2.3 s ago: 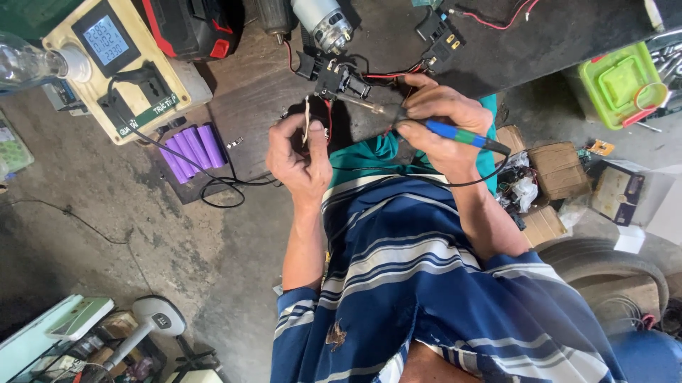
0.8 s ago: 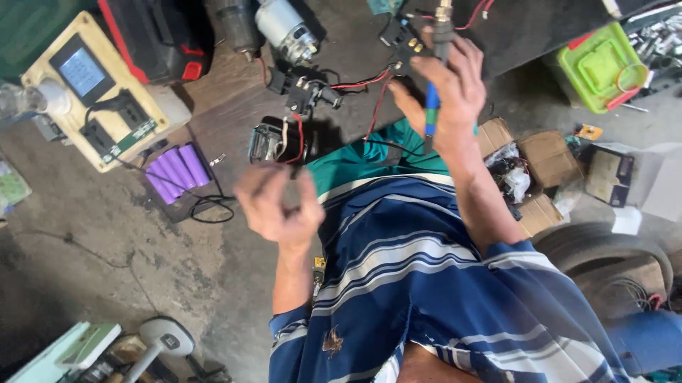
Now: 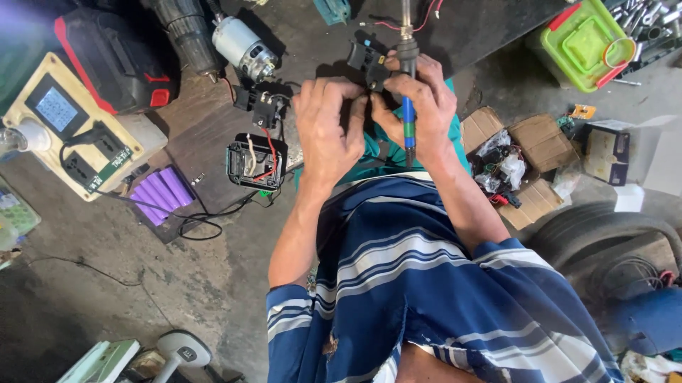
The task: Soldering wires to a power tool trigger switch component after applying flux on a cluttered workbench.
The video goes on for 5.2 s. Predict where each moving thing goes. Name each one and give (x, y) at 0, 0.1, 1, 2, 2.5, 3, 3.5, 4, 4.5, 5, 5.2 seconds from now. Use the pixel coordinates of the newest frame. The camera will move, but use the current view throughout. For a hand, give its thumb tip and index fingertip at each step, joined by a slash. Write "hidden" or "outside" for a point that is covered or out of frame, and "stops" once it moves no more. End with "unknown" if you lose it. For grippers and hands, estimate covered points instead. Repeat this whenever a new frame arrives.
blue-handled soldering iron: (407, 80) (403, 83) (440, 154) (424, 155) (420, 155) (422, 154) (422, 154) (436, 149) (404, 87) (397, 91) (399, 90)
black trigger switch with blue lever and brass terminals: (369, 64) (367, 65) (363, 69) (361, 69) (361, 69) (365, 65) (365, 65) (365, 65) (365, 65) (365, 72) (370, 84)
left hand: (358, 99)/(357, 98) (358, 102)/(358, 102) (362, 96)/(355, 75) (362, 97)/(355, 75) (362, 96)/(355, 74) (355, 101)/(354, 87) (356, 98)/(358, 91) (349, 98)/(354, 91) (338, 101)/(336, 96) (346, 107)/(342, 100) (349, 109)/(351, 100)
right hand: (377, 86)/(390, 83) (378, 87)/(388, 86) (417, 146)/(424, 140) (404, 142)/(408, 140) (402, 142)/(407, 141) (409, 141)/(406, 141) (407, 138)/(406, 140) (417, 147)/(421, 138) (368, 104)/(392, 81) (377, 95)/(386, 85) (382, 96)/(387, 88)

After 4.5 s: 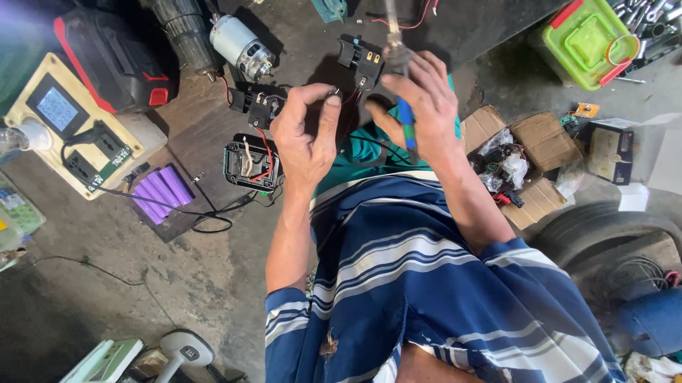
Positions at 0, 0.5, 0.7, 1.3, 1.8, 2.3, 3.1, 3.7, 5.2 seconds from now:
blue-handled soldering iron: (401, 85) (394, 90) (395, 89) (448, 92) (398, 101) (385, 102) (403, 96) (397, 91) (429, 159)
black trigger switch with blue lever and brass terminals: (362, 61) (361, 71) (366, 83) (363, 78) (364, 94) (357, 86) (375, 93) (365, 95) (373, 82)
left hand: (333, 100)/(331, 95) (342, 106)/(337, 99) (345, 107)/(347, 99) (362, 107)/(358, 107) (355, 103)/(358, 109) (359, 120)/(350, 109) (355, 118)/(356, 118) (365, 110)/(356, 109) (352, 108)/(350, 102)
right hand: (365, 103)/(388, 80) (374, 94)/(382, 84) (379, 95)/(383, 87) (425, 112)/(437, 92) (376, 117)/(390, 99) (358, 114)/(370, 96) (376, 107)/(395, 107) (371, 94)/(386, 87) (413, 155)/(407, 145)

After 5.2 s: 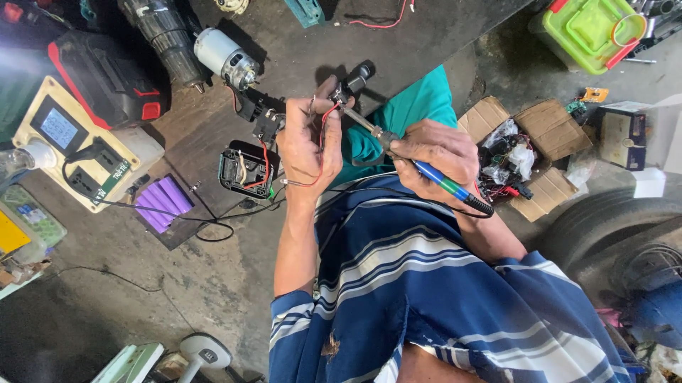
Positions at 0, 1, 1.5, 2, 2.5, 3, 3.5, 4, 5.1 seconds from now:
blue-handled soldering iron: (411, 160) (414, 161) (414, 162) (412, 162) (411, 163) (436, 117) (377, 92) (420, 99) (428, 153)
black trigger switch with blue lever and brass terminals: (352, 85) (354, 87) (356, 87) (357, 88) (357, 89) (356, 91) (344, 94) (371, 93) (305, 131)
left hand: (333, 112)/(331, 107) (333, 113)/(332, 109) (330, 114)/(331, 108) (332, 113)/(333, 108) (329, 110)/(328, 106) (322, 112)/(322, 110) (322, 112)/(314, 100) (295, 102)/(280, 61) (316, 143)/(292, 124)
right hand: (395, 156)/(390, 147) (395, 155)/(388, 155) (398, 155)/(390, 156) (398, 155)/(389, 158) (397, 155)/(389, 159) (405, 142)/(414, 121) (357, 100)/(364, 89) (384, 106)/(410, 100) (441, 156)/(423, 143)

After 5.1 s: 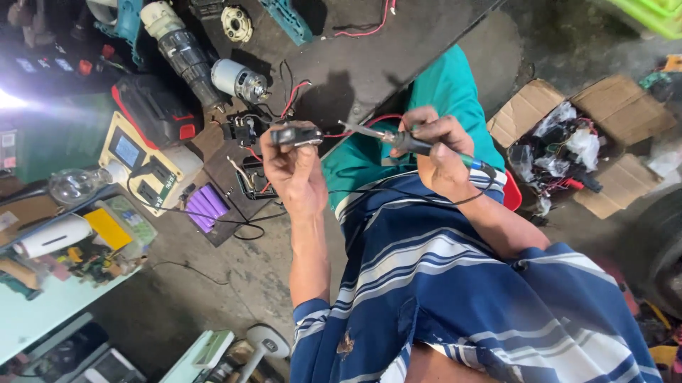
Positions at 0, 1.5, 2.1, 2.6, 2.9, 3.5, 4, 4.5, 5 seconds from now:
blue-handled soldering iron: (424, 148) (404, 157) (399, 152) (435, 125) (428, 132) (415, 131) (429, 121) (364, 91) (348, 77)
black trigger switch with blue lever and brass terminals: (297, 136) (292, 144) (295, 138) (298, 141) (299, 151) (286, 163) (310, 154) (351, 121) (339, 81)
left hand: (307, 146)/(286, 131) (310, 152)/(282, 143) (311, 143)/(286, 135) (316, 144)/(290, 138) (311, 149)/(288, 145) (280, 170)/(285, 161) (298, 160)/(300, 143) (337, 130)/(352, 112) (346, 159)/(339, 131)
right hand: (437, 150)/(419, 138) (403, 153)/(389, 148) (395, 149)/(385, 141) (441, 127)/(427, 123) (434, 133)/(420, 127) (411, 131)/(406, 121) (440, 143)/(422, 130) (346, 123)/(354, 91) (326, 91)/(331, 75)

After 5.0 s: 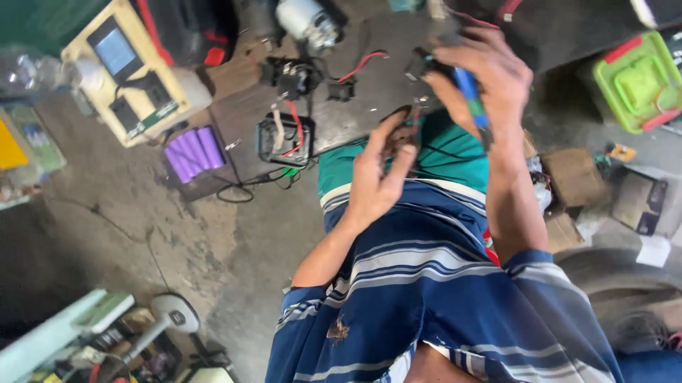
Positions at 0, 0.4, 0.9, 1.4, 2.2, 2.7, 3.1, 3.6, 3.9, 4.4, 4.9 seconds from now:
blue-handled soldering iron: (458, 66) (468, 84) (346, 121) (308, 97) (359, 142) (350, 145) (348, 145) stops
black trigger switch with silver metal plate: (288, 77) (288, 77) (288, 77) (291, 83) (303, 78) (298, 74) stops
black battery socket with red and white wires: (285, 140) (285, 140) (277, 122) (253, 121) (247, 115) stops
left hand: (409, 150)/(405, 118) (285, 152)/(263, 143) (302, 111)/(282, 112) (278, 118)/(266, 103) (285, 110)/(274, 97) (287, 108)/(276, 94) stops
right hand: (425, 72)/(441, 57) (440, 96)/(457, 85) (324, 129)/(326, 117) (294, 102)/(292, 93) (354, 151)/(355, 128) (337, 145)/(340, 137) (334, 143)/(337, 136) (331, 145)/(332, 139) (330, 143)/(330, 140) (333, 143)/(330, 144) (336, 140)/(331, 147)

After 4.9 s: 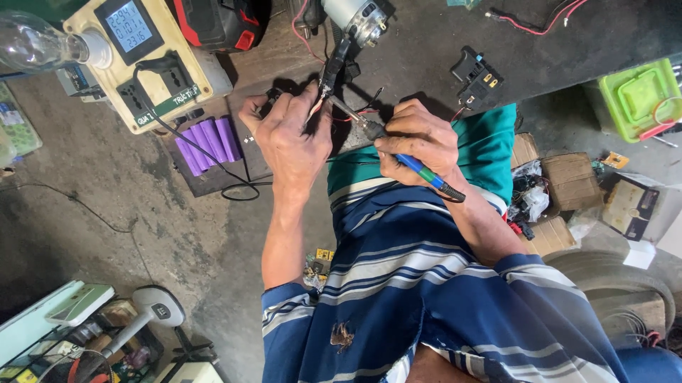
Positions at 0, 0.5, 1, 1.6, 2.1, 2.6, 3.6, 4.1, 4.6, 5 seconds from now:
blue-handled soldering iron: (391, 147) (390, 148) (390, 148) (392, 150) (388, 150) (387, 151) (436, 156) (538, 119) (544, 97) (530, 134)
black trigger switch with silver metal plate: (335, 66) (335, 67) (335, 67) (329, 68) (331, 71) (335, 74) (359, 89) stops
black battery socket with red and white wires: (276, 102) (276, 102) (276, 102) (281, 105) (281, 107) (282, 107) (291, 134) (279, 143) (287, 185) (423, 183)
left hand: (326, 100)/(317, 87) (326, 101)/(317, 89) (324, 100)/(316, 89) (324, 101)/(316, 89) (322, 101)/(314, 89) (323, 102)/(315, 90) (318, 130)/(293, 109) (288, 145)/(284, 139) (281, 181)/(269, 177) (433, 166)/(433, 162)
right hand: (383, 140)/(376, 148) (385, 138)/(373, 144) (387, 140)/(373, 152) (390, 140)/(376, 156) (384, 142)/(372, 156) (387, 145)/(373, 157) (424, 164)/(424, 150) (529, 130)/(533, 123) (509, 107)/(533, 98) (490, 135)/(519, 133)

